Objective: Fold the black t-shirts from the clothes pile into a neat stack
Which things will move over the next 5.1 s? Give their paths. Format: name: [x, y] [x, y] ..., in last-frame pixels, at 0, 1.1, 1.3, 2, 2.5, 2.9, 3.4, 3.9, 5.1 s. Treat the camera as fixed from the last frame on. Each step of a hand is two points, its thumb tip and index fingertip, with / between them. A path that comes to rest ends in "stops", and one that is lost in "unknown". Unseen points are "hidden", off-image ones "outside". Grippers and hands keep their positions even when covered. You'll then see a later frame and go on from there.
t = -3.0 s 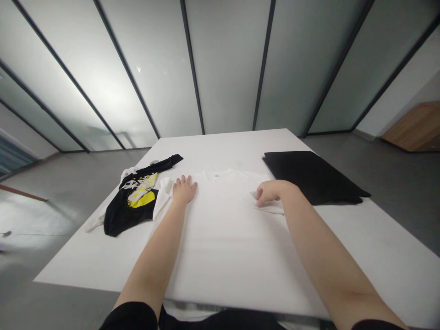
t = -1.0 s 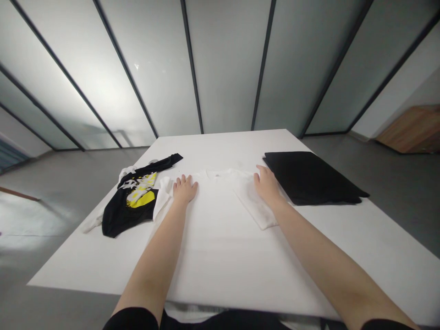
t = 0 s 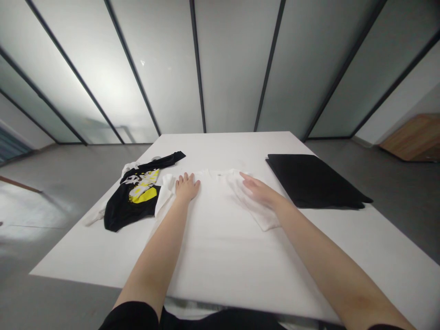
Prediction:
left hand: [198, 182]/[193, 175] [198, 182]/[193, 175] [198, 182]/[193, 175] [198, 182]/[193, 175] [197, 182]/[192, 176] [198, 182]/[193, 176] [198, 182]/[193, 176] [198, 182]/[193, 175] [210, 185]/[207, 176]
right hand: [244, 182]/[240, 174] [249, 185]/[247, 178] [264, 169]/[260, 172] [252, 185]/[250, 186] [247, 183]/[248, 178] [241, 188]/[238, 187] [240, 185]/[238, 184] [242, 183]/[245, 174] [241, 183]/[241, 175]

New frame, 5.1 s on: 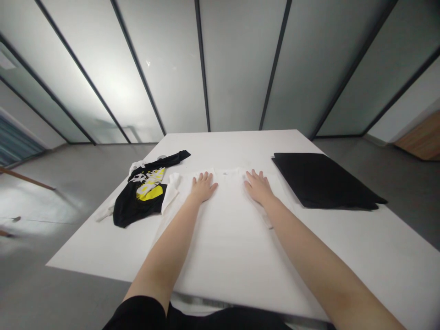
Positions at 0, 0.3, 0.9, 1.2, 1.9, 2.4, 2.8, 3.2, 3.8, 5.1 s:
left hand: [216, 184]/[212, 175] [198, 176]/[197, 174] [171, 182]/[158, 174] [170, 184]/[165, 181] [182, 185]/[175, 181] [180, 195]/[179, 177] [177, 186]/[175, 176] [179, 190]/[176, 176] [189, 187]/[190, 178] [199, 179]/[201, 179]

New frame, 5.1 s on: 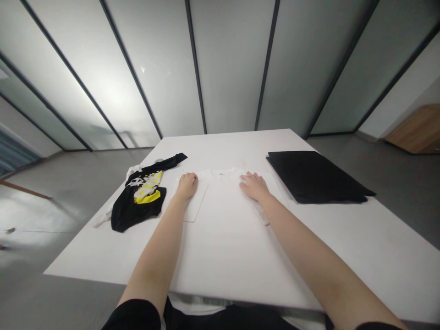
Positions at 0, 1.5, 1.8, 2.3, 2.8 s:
left hand: [195, 181]/[197, 180] [197, 182]/[197, 176] [196, 181]/[190, 176] [193, 181]/[182, 177] [195, 175]/[198, 175]
right hand: [241, 184]/[240, 177] [248, 181]/[252, 173] [248, 180]/[252, 173] [247, 181]/[250, 175] [254, 170]/[248, 168]

